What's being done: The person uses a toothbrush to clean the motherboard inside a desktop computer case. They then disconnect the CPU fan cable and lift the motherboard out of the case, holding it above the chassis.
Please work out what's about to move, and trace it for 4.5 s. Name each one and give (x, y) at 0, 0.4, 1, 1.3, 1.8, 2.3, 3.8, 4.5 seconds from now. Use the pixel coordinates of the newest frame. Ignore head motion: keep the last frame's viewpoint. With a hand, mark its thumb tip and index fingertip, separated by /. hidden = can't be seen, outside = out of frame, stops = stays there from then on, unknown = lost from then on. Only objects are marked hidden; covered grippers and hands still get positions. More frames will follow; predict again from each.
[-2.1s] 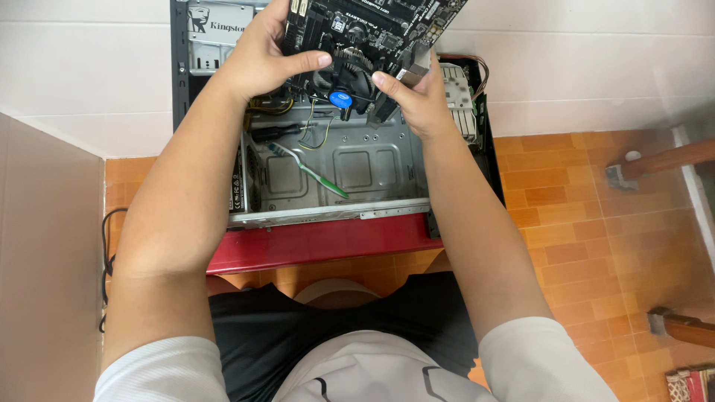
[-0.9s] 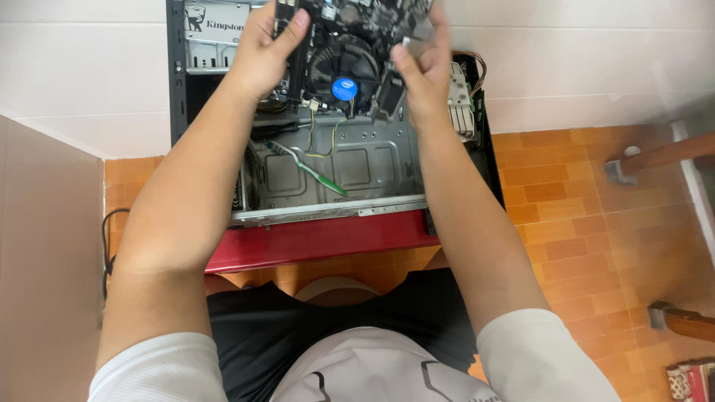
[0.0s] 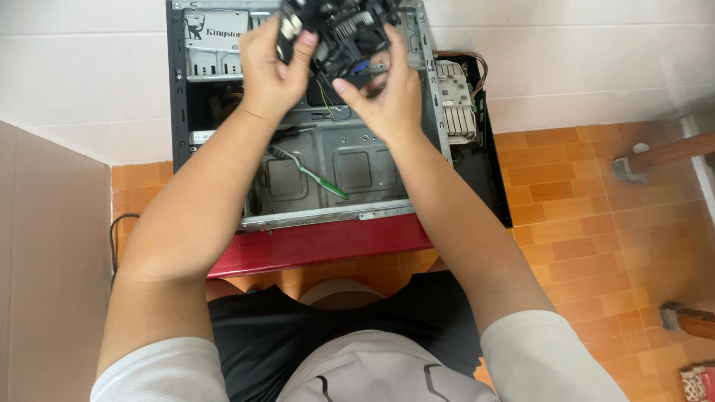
black motherboard with CPU fan: (341, 30) (363, 36) (362, 34) (362, 37) (364, 34) (369, 34) (365, 30) (354, 29)
left hand: (310, 33)/(296, 50) (336, 48)/(336, 18) (333, 44)/(334, 17) (337, 43)/(336, 19) (339, 40)/(339, 26) (349, 45)/(345, 22) (341, 45)/(341, 17) (335, 39)/(333, 12)
right hand: (337, 80)/(382, 28) (338, 78)/(387, 44) (333, 78)/(386, 44) (338, 75)/(387, 42) (337, 73)/(393, 35) (344, 63)/(390, 37) (353, 61)/(366, 57) (352, 57)/(364, 49)

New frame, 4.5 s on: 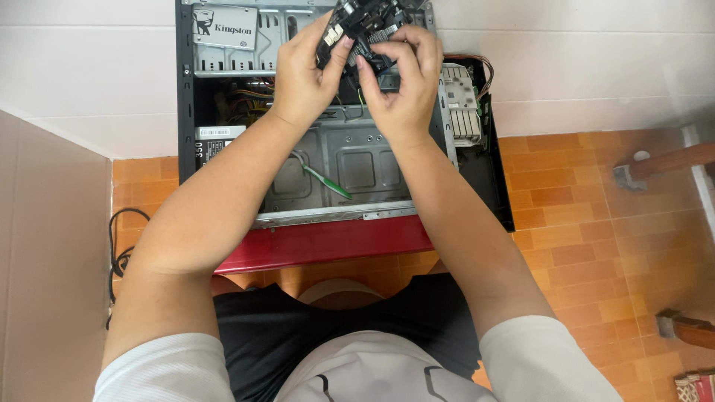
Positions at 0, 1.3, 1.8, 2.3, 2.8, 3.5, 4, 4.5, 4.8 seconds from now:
black motherboard with CPU fan: (364, 29) (354, 39) (351, 40) (355, 40) (349, 39) (332, 26) (339, 26) (345, 24) (345, 23)
left hand: (345, 38)/(344, 12) (333, 15)/(328, 26) (338, 15)/(335, 29) (345, 19)/(340, 31) (336, 15)/(334, 26) outside (305, 8)/(309, 15) (318, 18)/(322, 15) (320, 17)/(324, 13)
right hand: (362, 56)/(374, 50) (329, 89)/(369, 26) (346, 83)/(366, 28) (353, 87)/(364, 22) (335, 79)/(359, 22) (338, 91)/(358, 110) (338, 73)/(337, 91) (336, 74)/(343, 101) (338, 71)/(337, 95)

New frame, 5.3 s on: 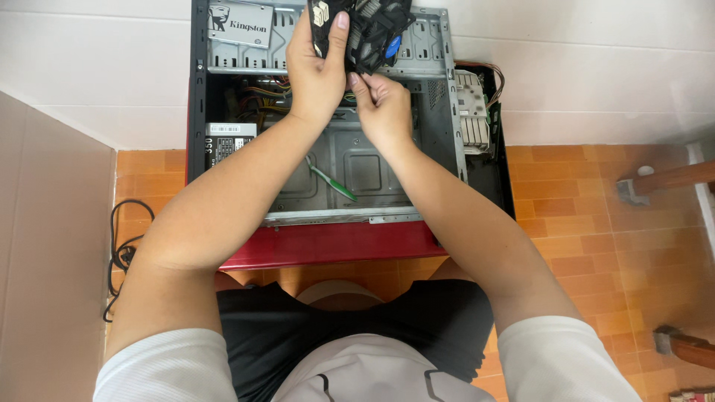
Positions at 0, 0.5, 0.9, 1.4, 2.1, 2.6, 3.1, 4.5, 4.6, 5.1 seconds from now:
black motherboard with CPU fan: (362, 27) (361, 24) (362, 23) (366, 24) (363, 21) (356, 26) (361, 36) (399, 30) stops
left hand: (339, 17)/(340, 10) (337, 17)/(332, 6) (341, 26)/(327, 5) (344, 28)/(335, 11) (342, 24)/(329, 3) (324, 4)/outside (326, 10)/outside (368, 49)/(356, 40) (367, 47)/(355, 38) (365, 39)/(357, 27)
right hand: (353, 77)/(352, 98) (359, 75)/(366, 91) (358, 76)/(377, 103) (359, 72)/(360, 102) (363, 76)/(374, 99) (371, 70)/(375, 82) (419, 46)/(405, 42) (447, 40)/(444, 33) (447, 41)/(451, 40) (428, 50)/(440, 36)

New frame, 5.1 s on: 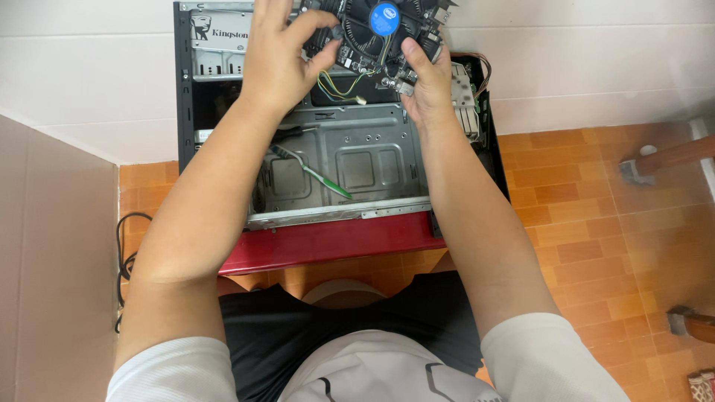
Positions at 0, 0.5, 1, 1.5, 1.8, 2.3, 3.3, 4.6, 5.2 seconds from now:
black motherboard with CPU fan: (375, 25) (381, 25) (384, 24) (371, 32) (370, 29) (371, 31) (353, 31) (361, 31) (363, 31)
left hand: (340, 35)/(331, 24) (343, 40)/(338, 28) (337, 34)/(338, 17) (339, 49)/(324, 37) (333, 46)/(317, 40) (324, 44)/(318, 37) (315, 53)/(297, 62) (322, 50)/(309, 46) (325, 42)/(313, 43)
right hand: (406, 42)/(419, 28) (402, 43)/(431, 25) (405, 40)/(433, 19) (382, 48)/(416, 14) (380, 48)/(412, 16) (378, 49)/(411, 17) (359, 71)/(400, 14) (367, 64)/(403, 18) (372, 58)/(404, 15)

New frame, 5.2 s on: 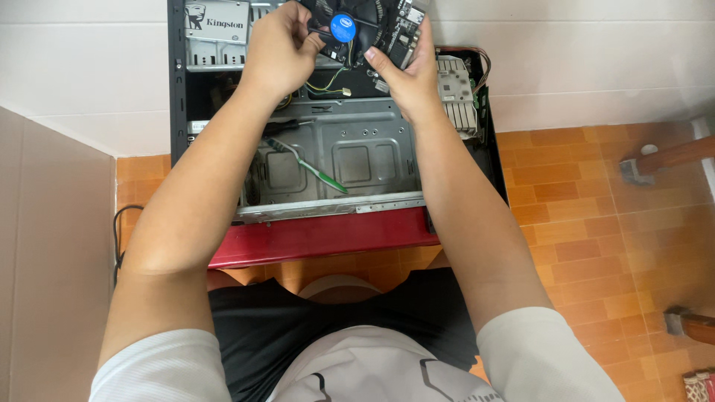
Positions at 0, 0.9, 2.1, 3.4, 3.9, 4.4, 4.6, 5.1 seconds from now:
black motherboard with CPU fan: (360, 22) (363, 24) (380, 29) (367, 47) (367, 34) (342, 19) (342, 29) (347, 35)
left hand: (321, 33)/(308, 35) (331, 46)/(315, 29) (311, 7)/(295, 41) (330, 53)/(335, 8) (318, 49)/(316, 25) outside unknown
right hand: (368, 50)/(401, 7) (389, 36)/(417, 1) (427, 23)/(426, 4) (418, 27)/(387, 27) (450, 18)/(359, 34) (391, 43)/(391, 25) (377, 43)/(372, 27) (396, 28)/(388, 12)

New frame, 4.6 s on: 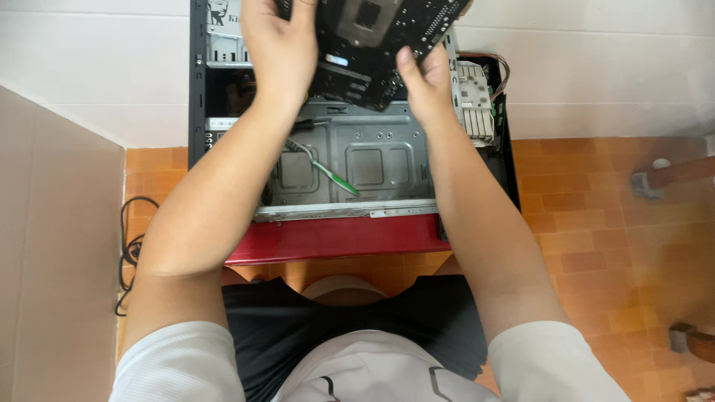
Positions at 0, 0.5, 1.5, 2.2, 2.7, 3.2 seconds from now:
black motherboard with CPU fan: (366, 33) (371, 41) (353, 82) stops
right hand: (401, 49)/(396, 33) (422, 36)/(413, 18) (384, 56)/(374, 64) (383, 57)/(372, 66) stops

